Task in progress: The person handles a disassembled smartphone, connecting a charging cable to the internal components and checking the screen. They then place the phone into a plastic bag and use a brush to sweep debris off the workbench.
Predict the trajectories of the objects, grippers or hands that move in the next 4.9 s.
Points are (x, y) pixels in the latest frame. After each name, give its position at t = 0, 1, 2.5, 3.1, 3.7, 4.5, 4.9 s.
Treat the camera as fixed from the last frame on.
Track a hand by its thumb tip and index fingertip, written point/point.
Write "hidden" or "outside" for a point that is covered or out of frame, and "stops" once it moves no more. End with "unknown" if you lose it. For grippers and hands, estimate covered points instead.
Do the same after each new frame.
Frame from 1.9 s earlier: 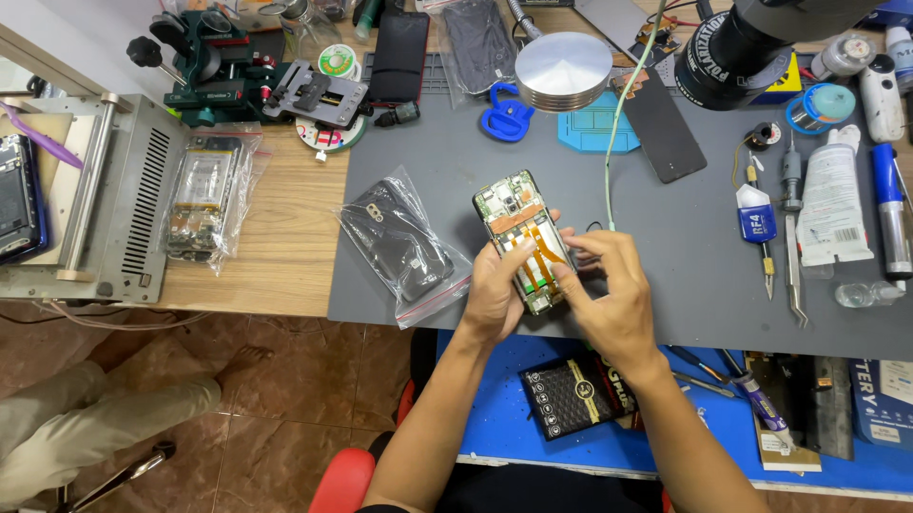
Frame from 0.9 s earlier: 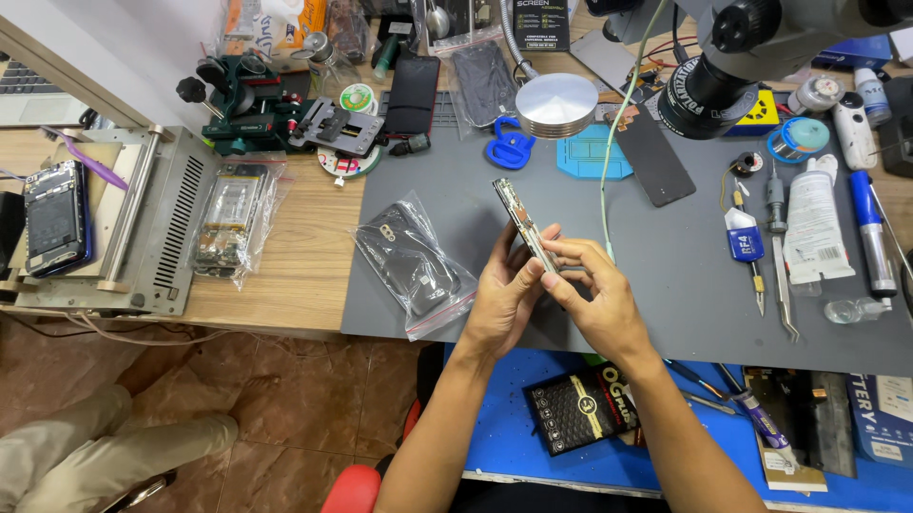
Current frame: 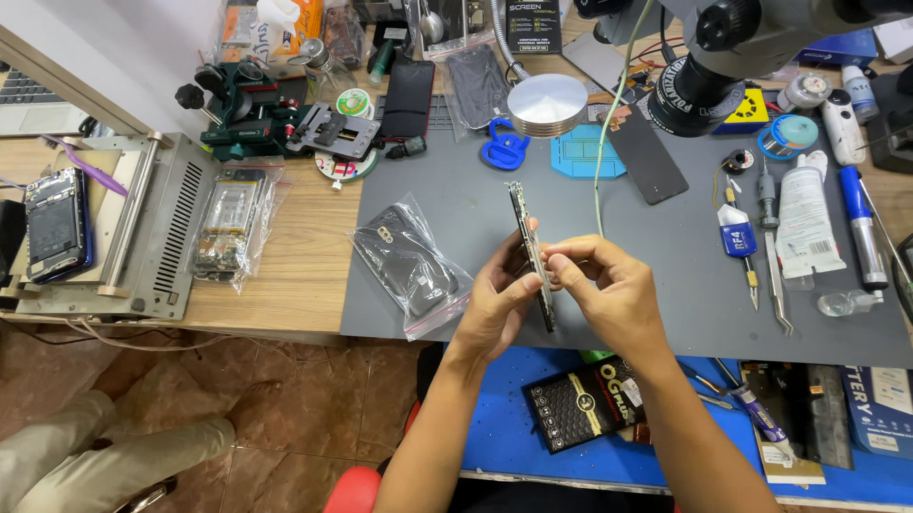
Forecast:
disassembled smartphone: (531, 254) (527, 247) (484, 247) (477, 250) (475, 236) (466, 237) (468, 238)
light green charging cable: (605, 131) (605, 131) (667, 179) (676, 194) (668, 190) (663, 187) (667, 180)
left hand: (535, 277)/(530, 223) (557, 276)/(516, 215) (470, 243)/(511, 226) (468, 262)/(495, 208) (467, 254)/(473, 204) (517, 265)/(482, 202) (530, 272)/(472, 196)
right hand: (554, 257)/(547, 250) (548, 252)/(554, 251) (554, 291)/(564, 285) (549, 313)/(551, 314) (538, 303)/(539, 295) (541, 298)/(543, 285) (547, 295)/(549, 280)

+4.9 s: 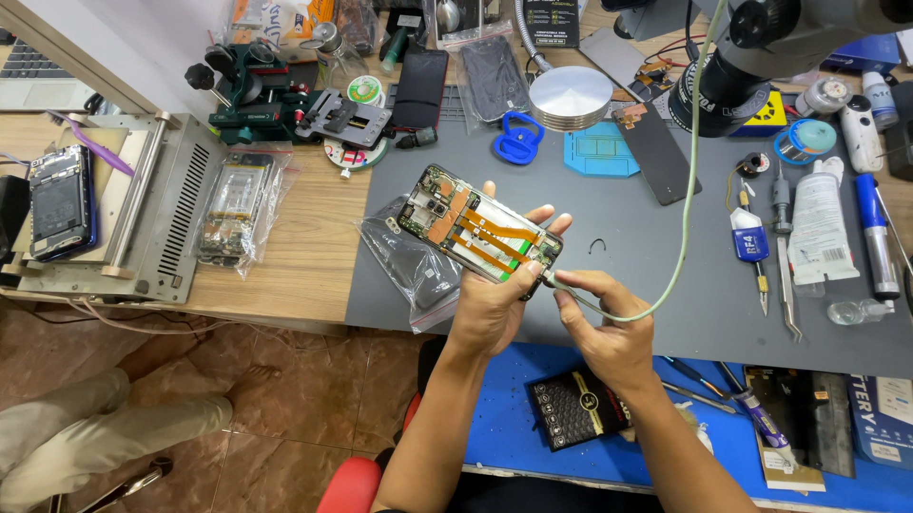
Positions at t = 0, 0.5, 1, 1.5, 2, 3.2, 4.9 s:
disassembled smartphone: (479, 231) (481, 233) (474, 229) (469, 230) (471, 234) (511, 211) (499, 190)
light green charging cable: (692, 178) (692, 179) (679, 170) (684, 170) (682, 158) (683, 118) (674, 108)
left hand: (542, 267)/(485, 189) (544, 265)/(487, 190) (540, 259)/(473, 190) (531, 251)/(470, 190) (527, 249)/(468, 204) (506, 215)/(502, 204) (522, 223)/(485, 199)
right hand: (557, 291)/(561, 276) (552, 287)/(554, 277) (569, 287)/(569, 265) (563, 315)/(574, 302) (536, 273)/(535, 248) (562, 231)/(578, 225) (578, 216)/(595, 192)

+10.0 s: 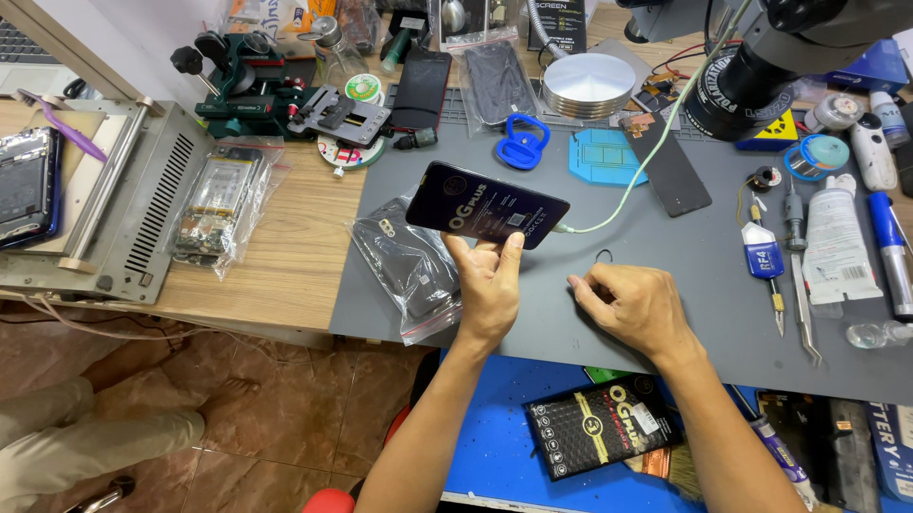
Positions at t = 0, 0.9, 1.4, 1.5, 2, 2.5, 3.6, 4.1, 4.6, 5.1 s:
light green charging cable: (666, 131) (668, 132) (666, 133) (666, 133) (664, 133) (665, 133) (666, 132) (666, 133) (674, 109) (692, 63)
left hand: (516, 235)/(466, 199) (516, 235)/(470, 202) (512, 238)/(469, 206) (512, 235)/(468, 203) (510, 235)/(464, 202) (511, 236)/(462, 201) (512, 234)/(466, 201) (511, 235)/(465, 201) (514, 235)/(467, 202) (514, 229)/(480, 215)

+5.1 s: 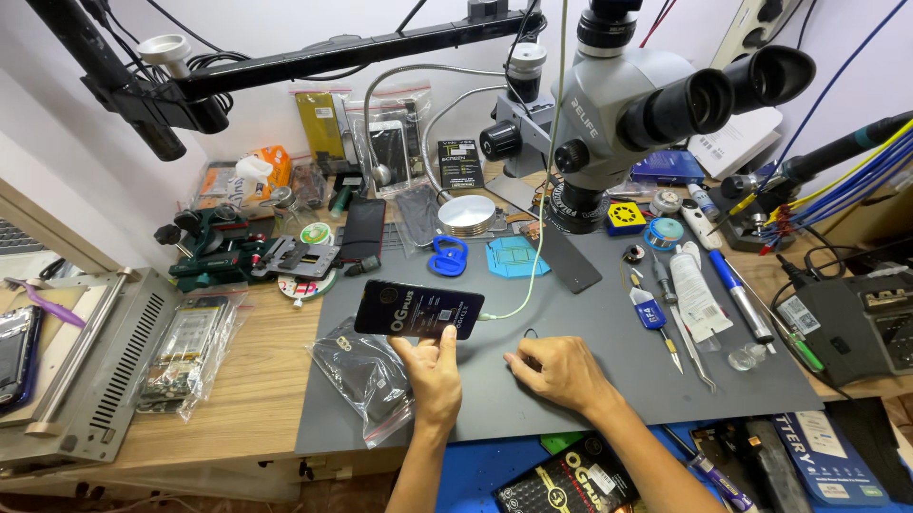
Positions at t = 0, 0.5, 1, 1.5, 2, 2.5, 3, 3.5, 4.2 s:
disassembled smartphone: (418, 311) (423, 310) (422, 310) (421, 310) (421, 310) (421, 310) (421, 311) (441, 336) (509, 428)
light green charging cable: (545, 192) (544, 220) (542, 234) (542, 238) (543, 237) (542, 236) (542, 236) (531, 228) (518, 239)
left hand: (449, 328)/(419, 322) (454, 335)/(411, 318) (450, 333)/(411, 318) (448, 332)/(409, 317) (449, 333)/(410, 320) (448, 334)/(409, 319) (449, 333)/(409, 318) (467, 347)/(422, 323) (515, 411)/(494, 397)
right hand: (510, 358)/(533, 369) (511, 360)/(531, 370) (512, 360)/(532, 373) (510, 359)/(530, 374) (510, 359)/(530, 372) (510, 358)/(531, 373) (511, 358)/(529, 373) (484, 334)/(474, 296) (520, 380)/(512, 367)

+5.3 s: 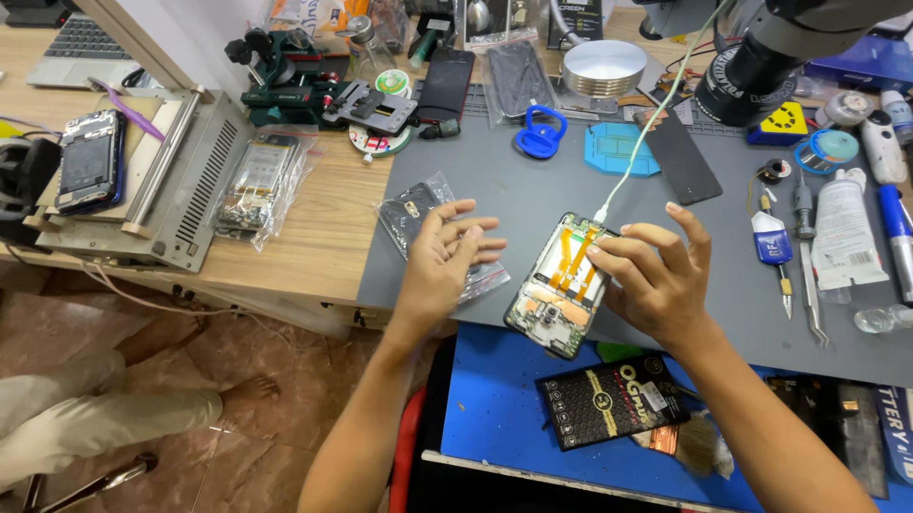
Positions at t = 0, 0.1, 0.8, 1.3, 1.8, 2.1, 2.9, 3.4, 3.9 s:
disassembled smartphone: (565, 284) (544, 270) (500, 291) (507, 259) (511, 206) (510, 191) (486, 190) (495, 177) (490, 188)
light green charging cable: (645, 131) (637, 125) (698, 96) (709, 86) (726, 104) (727, 100) (699, 115) (695, 121) (712, 93)
plastic bag with black phone back cover: (425, 221) (425, 221) (425, 221) (407, 210) (445, 218) (440, 209) (459, 210) (473, 208) (473, 208)
left hand: (473, 232)/(471, 206) (473, 237)/(494, 240) (483, 282)/(505, 254) (425, 232)/(440, 216) (481, 279)/(477, 249) (488, 255)/(483, 227) (446, 216)/(432, 178) (450, 204)/(445, 175) (439, 233)/(440, 212)
right hand: (592, 257)/(592, 250) (575, 244)/(574, 242) (535, 308)/(497, 239) (541, 289)/(500, 223) (516, 241)/(514, 181) (513, 225)/(512, 167) (498, 222)/(499, 173) (492, 220)/(494, 150) (689, 176)/(726, 150)

